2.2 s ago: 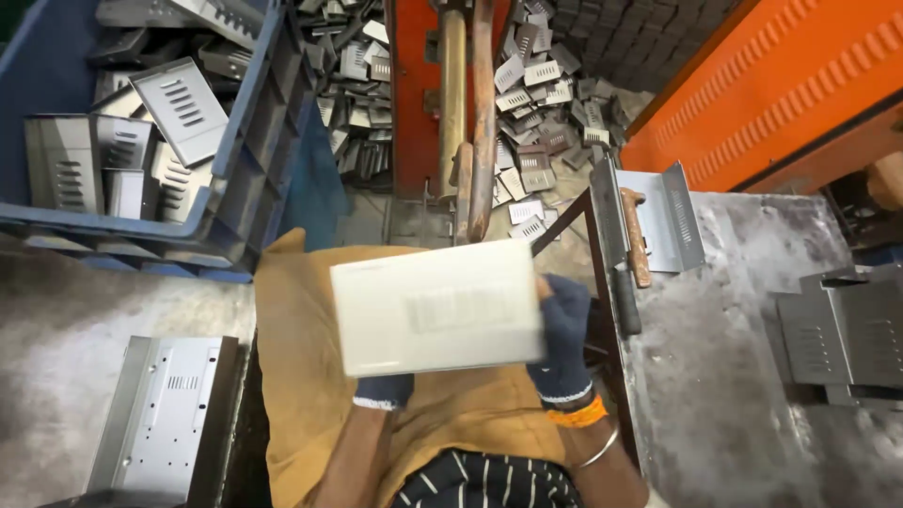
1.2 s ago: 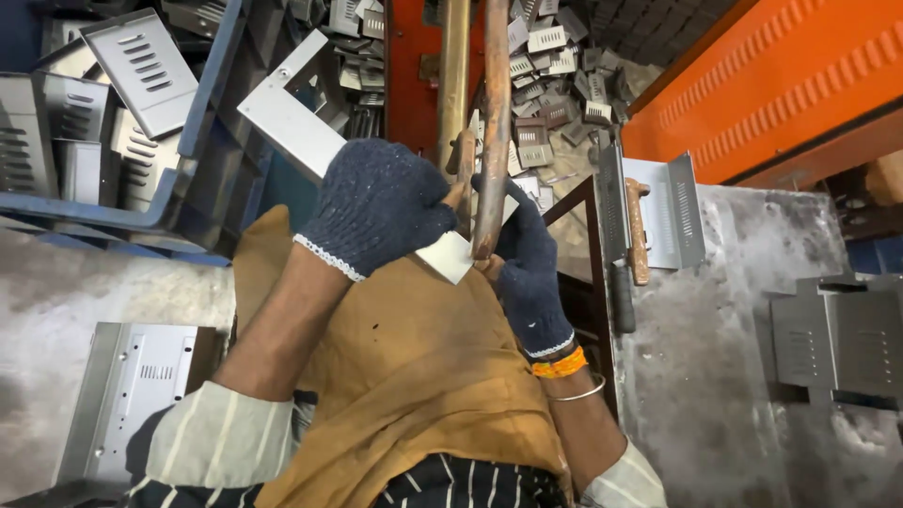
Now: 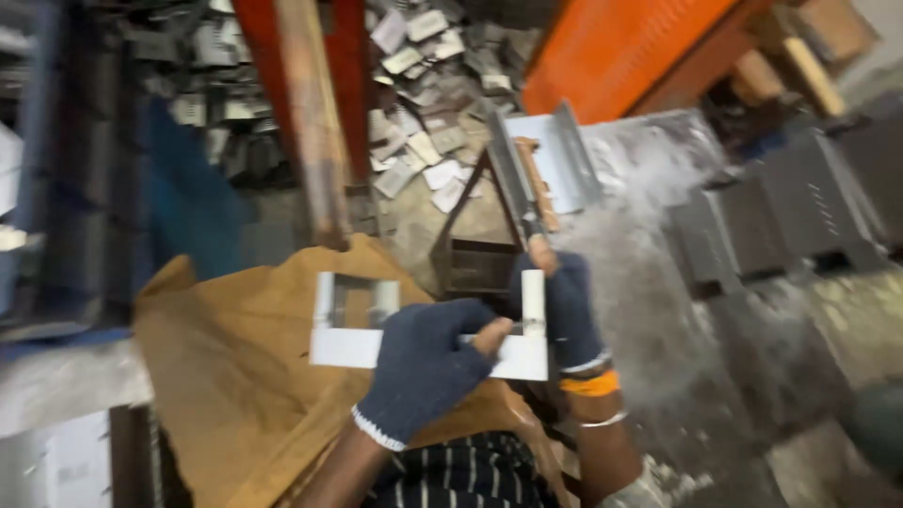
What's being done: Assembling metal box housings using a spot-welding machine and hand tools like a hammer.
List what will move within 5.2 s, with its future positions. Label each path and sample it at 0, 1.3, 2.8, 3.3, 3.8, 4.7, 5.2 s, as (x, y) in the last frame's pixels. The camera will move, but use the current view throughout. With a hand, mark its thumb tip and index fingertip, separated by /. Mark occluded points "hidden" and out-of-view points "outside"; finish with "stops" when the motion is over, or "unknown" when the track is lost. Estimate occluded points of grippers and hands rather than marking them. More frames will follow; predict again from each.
grey sheet-metal box housing: (427, 336) (653, 248) stops
grey sheet-metal box housing: (71, 463) (71, 463) (241, 230) (266, 151) (544, 105) (434, 194) (447, 194)
small louvered metal panel: outside outside (16, 122) outside (214, 275) (338, 272) (346, 269)
left hand: (505, 326)/(491, 334) (169, 363)/(138, 344) (26, 137)/outside outside (254, 273)/(280, 247) (314, 252)/(356, 258) (372, 271)/(350, 240)
right hand: (541, 246)/(531, 283) (259, 377)/(250, 366) (269, 289)/(300, 257) (261, 342)/(305, 310) (526, 168)/(520, 132) (424, 271)/(425, 246) (440, 269)/(440, 237)

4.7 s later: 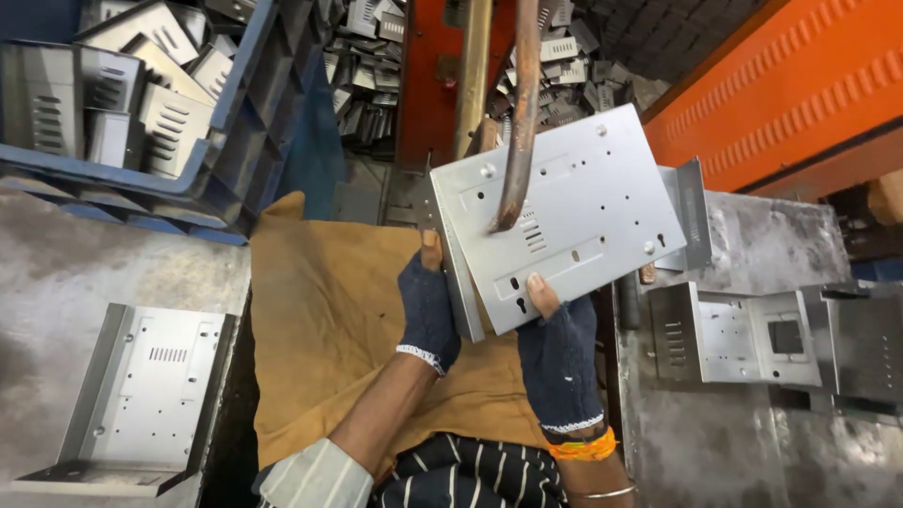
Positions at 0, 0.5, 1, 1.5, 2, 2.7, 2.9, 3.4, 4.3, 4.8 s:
grey sheet-metal box housing: (557, 214) (566, 218) (564, 166) (556, 126) (555, 117) (558, 129) (563, 134) (557, 179) (570, 144) (555, 131)
small louvered metal panel: (449, 261) (458, 260) (459, 194) (451, 142) (450, 135) (456, 145) (474, 182) (520, 273) hidden hidden
left hand: (429, 236)/(458, 252) (480, 270)/(456, 233) (498, 237)/(436, 170) (482, 202)/(429, 126) (494, 184)/(433, 128) (484, 197)/(443, 143) (433, 186)/(430, 152) (461, 227)/(476, 182) (468, 231)/(483, 187) (520, 251)/(483, 182)
right hand: (535, 286)/(538, 262) (557, 289)/(556, 258) (558, 229)/(549, 206) (551, 187)/(533, 170) (529, 210)/(532, 163) (547, 191)/(545, 163) (562, 211)/(564, 173) (623, 210)/(597, 192) (623, 179)/(609, 146) (619, 161)/(597, 130)

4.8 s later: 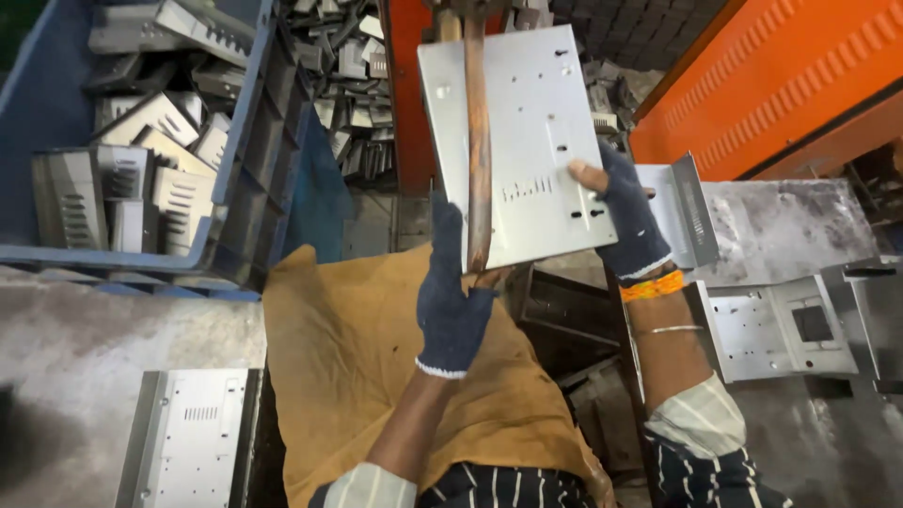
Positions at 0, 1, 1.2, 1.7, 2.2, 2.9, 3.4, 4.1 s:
grey sheet-metal box housing: (516, 148) (452, 164) (432, 164) (478, 245) (459, 286) (461, 284) (460, 287) (493, 273)
small louvered metal panel: hidden hidden hidden (419, 282) (414, 305) (423, 299) (427, 302) (437, 250)
wooden-handled hammer: (640, 228) (640, 228) (640, 228) (640, 228) (647, 232) (555, 335) (555, 321) (664, 213)
left hand: (499, 267)/(450, 208) (380, 277)/(376, 246) (351, 271)/(350, 252) (424, 268)/(415, 263) (435, 265)/(397, 269) (441, 255)/(409, 269) (444, 255)/(413, 265) (434, 225)/(412, 198)
right hand: (577, 170)/(555, 142) (509, 189)/(502, 165) (493, 197)/(484, 174) (560, 247)/(568, 228) (639, 247)/(647, 248) (534, 322)/(541, 293) (531, 300)/(528, 273) (649, 194)/(657, 179)

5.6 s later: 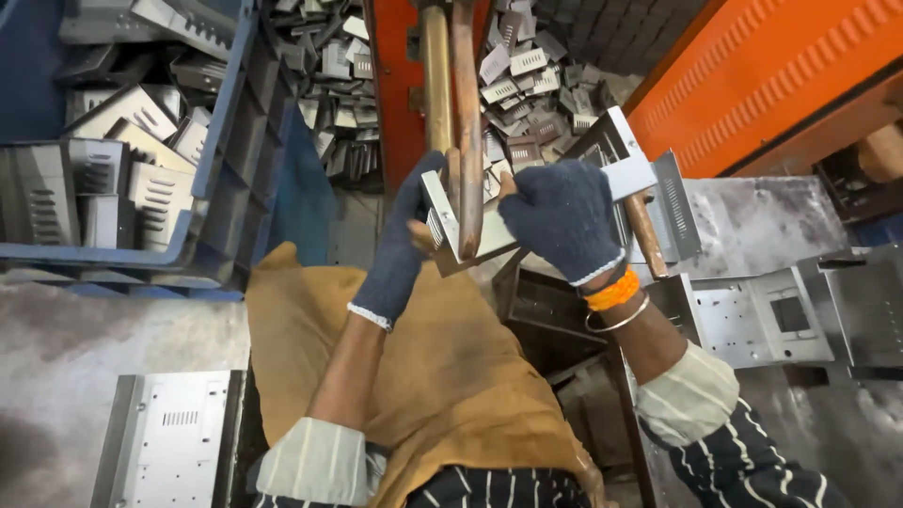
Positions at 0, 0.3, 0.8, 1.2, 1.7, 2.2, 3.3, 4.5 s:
grey sheet-metal box housing: (536, 198) (501, 266) (361, 219) (370, 181) (376, 189) (390, 180) (724, 319) hidden
grey sheet-metal box housing: (169, 440) (169, 440) (169, 440) (169, 440) (169, 440) (169, 440) (169, 440) (245, 421)
small louvered metal panel: (440, 226) (408, 289) hidden hidden hidden hidden hidden hidden
left hand: (450, 222)/(431, 160) (316, 277)/(362, 244) (423, 204)/(385, 235) (428, 183)/(399, 188) (438, 192)/(408, 197) (441, 192)/(413, 197) (526, 341)/(552, 320) (61, 395)/(42, 352)
right hand: (504, 194)/(525, 207) (494, 251)/(519, 276) (500, 250)/(494, 211) (462, 245)/(480, 177) (479, 246)/(495, 197) (521, 200)/(500, 175) (735, 339)/(746, 347) (259, 426)/(188, 372)

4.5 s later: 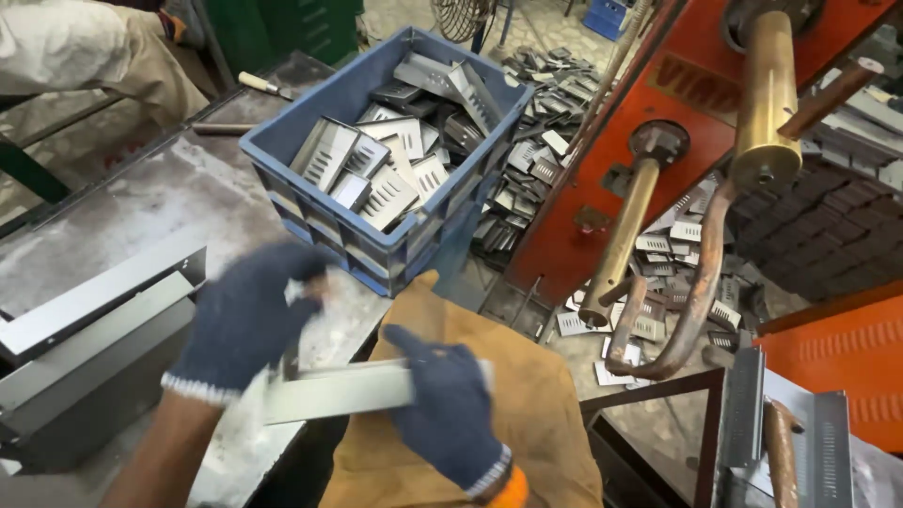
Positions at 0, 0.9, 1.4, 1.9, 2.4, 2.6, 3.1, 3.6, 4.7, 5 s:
grey sheet-metal box housing: (374, 392) (489, 326) (504, 315) (600, 347) (730, 391) (702, 402) (701, 414) (698, 397) (718, 327) (723, 328)
small louvered metal panel: (327, 152) (361, 145) (392, 145) (458, 282) (509, 329) (519, 345) (589, 394) (607, 378) (637, 301) (634, 298)
left hand: (327, 295)/(333, 261) (382, 182)/(380, 172) (384, 126)/(375, 117) (438, 299)/(443, 274) (513, 338)/(535, 323) (492, 324)/(544, 337) (578, 342)/(594, 358) (620, 442)/(577, 336) (643, 364)/(611, 268) (637, 364)/(608, 269)
right hand: (403, 403)/(391, 330) (493, 376)/(521, 373) (507, 368)/(534, 360) unknown

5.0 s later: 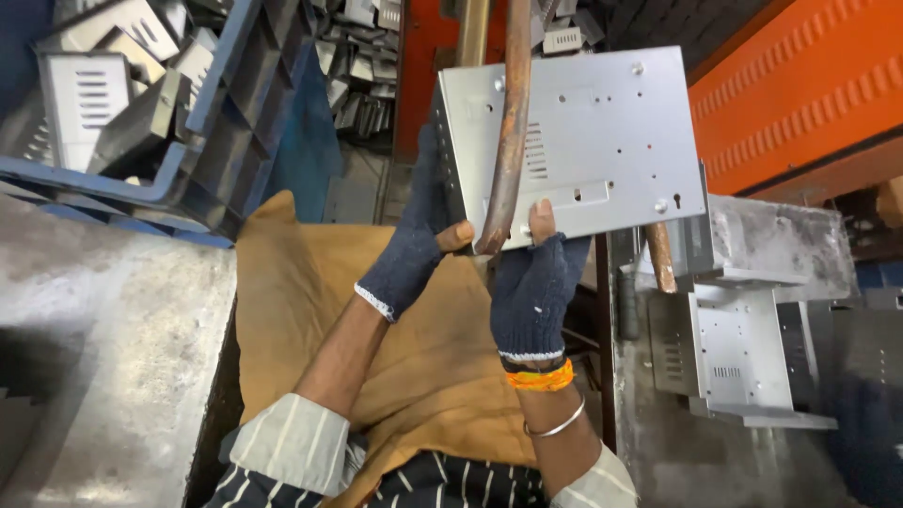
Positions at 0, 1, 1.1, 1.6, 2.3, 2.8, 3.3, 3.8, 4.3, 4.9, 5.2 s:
grey sheet-metal box housing: (569, 148) (550, 191) (554, 180) (565, 156) (557, 146) (542, 135) (516, 143) (473, 148) (437, 121) (487, 277) (557, 230)
small louvered metal panel: (446, 158) (501, 291) (506, 282) (509, 275) hidden hidden hidden hidden hidden (448, 259) (451, 233)
left hand: (474, 234)/(429, 127) (434, 231)/(466, 191) (440, 228)/(469, 203) (443, 225)/(466, 208) (456, 254)/(471, 214) (504, 266)/(476, 216) (459, 272)/(429, 207) (389, 266)/(377, 194) (348, 248)/(347, 226) (449, 231)/(431, 193) (471, 257)/(458, 167)
right hand: (544, 210)/(563, 177) (590, 226)/(584, 191) (591, 220)/(593, 187) (585, 215)/(602, 178) (594, 195)/(603, 142) (595, 166)/(586, 133) (570, 174)/(558, 140) (529, 182)/(526, 141) (492, 162)/(506, 128) (534, 231)/(545, 214) (514, 213)/(528, 238)

